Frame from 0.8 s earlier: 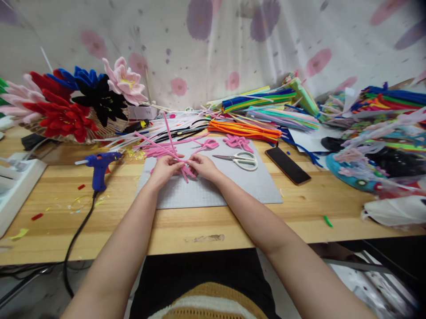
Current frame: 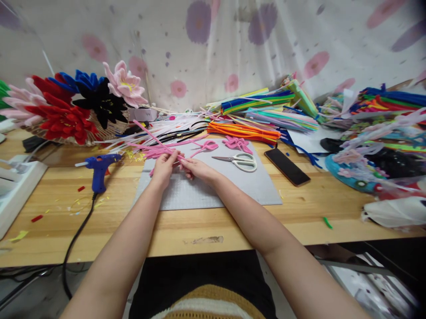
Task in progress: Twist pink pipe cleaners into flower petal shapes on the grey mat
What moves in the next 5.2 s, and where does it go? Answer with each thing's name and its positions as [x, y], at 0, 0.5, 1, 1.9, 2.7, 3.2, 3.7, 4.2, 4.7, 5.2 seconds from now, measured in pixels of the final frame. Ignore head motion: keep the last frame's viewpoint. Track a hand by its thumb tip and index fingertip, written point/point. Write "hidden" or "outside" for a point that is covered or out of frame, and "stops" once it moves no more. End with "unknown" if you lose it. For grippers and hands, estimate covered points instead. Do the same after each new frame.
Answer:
pink pipe cleaner petal with long ends: [178, 159] [171, 150] [169, 157] [158, 152] [161, 155] [182, 156] [179, 157] [176, 161] [181, 165] [185, 165]
left hand: [178, 150]/[179, 152] [162, 133]/[166, 136] [160, 132]/[164, 136] unknown
right hand: [179, 159]/[180, 169] [175, 154]/[177, 164] [170, 165]/[177, 163] [153, 149]/[159, 166] [162, 159]/[165, 174] [181, 159]/[180, 170] [179, 162]/[179, 172] [178, 169]/[182, 182] [186, 168]/[190, 162] [186, 172]/[191, 164]

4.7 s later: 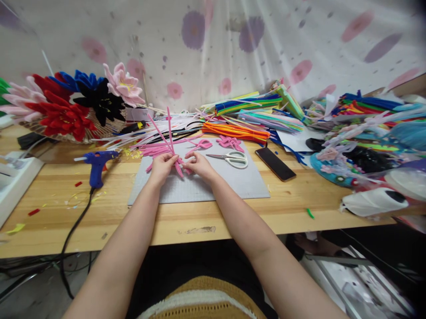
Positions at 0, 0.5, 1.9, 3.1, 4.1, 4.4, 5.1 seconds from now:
left hand: [181, 155]/[179, 159] [182, 157]/[179, 161] [183, 156]/[182, 161] [182, 157]/[176, 153] [183, 155]/[180, 155] [185, 158]/[183, 161] [184, 161]/[187, 163]
right hand: [181, 165]/[186, 159] [182, 168]/[186, 161] [181, 162]/[185, 166] [181, 169]/[184, 164] [179, 167]/[184, 166] [185, 159]/[188, 161] [188, 153]/[190, 156]

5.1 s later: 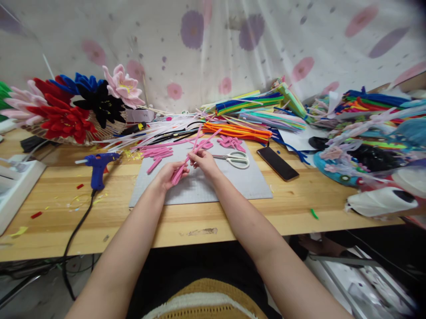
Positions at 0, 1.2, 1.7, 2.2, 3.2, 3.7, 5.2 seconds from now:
pink pipe cleaner petal with long ends: [183, 166] [187, 165] [187, 157] [183, 160] [185, 156] [182, 157] [193, 160]
left hand: [185, 162]/[188, 164] [190, 162]/[189, 164] [188, 156]/[187, 160] [186, 158]/[187, 158] [188, 152]/[189, 157] [181, 150]/[181, 148] [195, 164]/[193, 165]
right hand: [188, 153]/[191, 156] [189, 157]/[191, 159] [190, 151]/[190, 142] [186, 153]/[189, 155] [187, 148]/[185, 150] [182, 155]/[182, 155] [187, 152]/[186, 155]

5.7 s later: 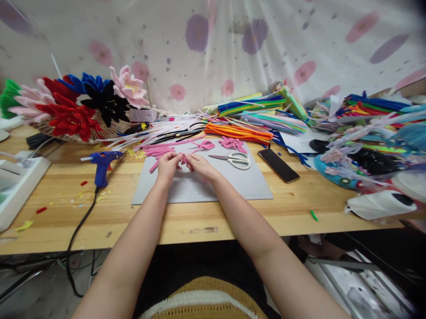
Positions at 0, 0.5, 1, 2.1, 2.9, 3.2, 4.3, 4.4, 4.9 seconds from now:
left hand: [184, 154]/[181, 158] [182, 153]/[178, 160] [177, 150]/[175, 158] [187, 160]/[185, 161] [183, 155]/[183, 157] [185, 154]/[185, 158] [183, 152]/[184, 154] [182, 151]/[184, 153] [189, 154]/[195, 155]
right hand: [184, 154]/[183, 164] [180, 157]/[182, 168] [177, 162]/[179, 168] [184, 169]/[189, 169] [184, 161]/[187, 166] [182, 161]/[184, 164] [182, 165]/[183, 169] [180, 165]/[181, 169] [184, 161]/[186, 166]

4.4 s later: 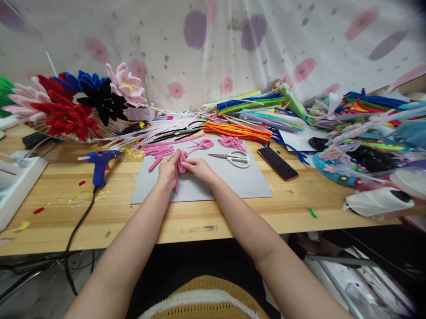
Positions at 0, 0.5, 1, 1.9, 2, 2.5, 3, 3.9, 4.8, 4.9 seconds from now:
pink pipe cleaner petal with long ends: [180, 163] [187, 161] [182, 165] [192, 159] [192, 160] [194, 162] stops
left hand: [181, 150]/[183, 152] [188, 152]/[194, 154] [186, 152]/[188, 153] [195, 157]/[193, 167] [196, 158]/[195, 167] [199, 163]/[200, 166] [195, 162]/[198, 165] [195, 163]/[200, 164] [199, 165]/[199, 170] [196, 165]/[196, 168]
right hand: [179, 164]/[180, 168] [183, 159]/[185, 165] [186, 165]/[187, 166] [191, 154]/[192, 160] [191, 155]/[193, 161] [197, 150]/[191, 153] [200, 148]/[195, 150] [202, 148]/[201, 151] [201, 149]/[203, 156] [201, 150]/[204, 157]

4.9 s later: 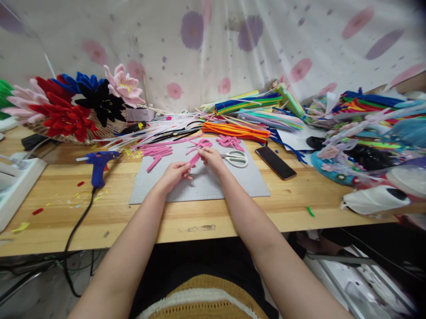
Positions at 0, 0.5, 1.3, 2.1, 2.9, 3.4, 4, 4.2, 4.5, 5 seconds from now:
left hand: [194, 165]/[194, 168] [188, 167]/[187, 173] [192, 164]/[195, 168] [192, 165]/[193, 166] [192, 161]/[192, 168] [191, 159]/[195, 165] [190, 161]/[193, 166] [190, 162]/[193, 166] [193, 161]/[190, 161] [189, 163]/[189, 164]
right hand: [199, 150]/[202, 157] [194, 155]/[199, 161] [187, 159]/[191, 163] [187, 161]/[190, 165] [187, 160]/[190, 166] [188, 156]/[190, 161] [187, 158]/[190, 162] [186, 158]/[192, 163] [190, 154]/[196, 160] [191, 159]/[199, 162]

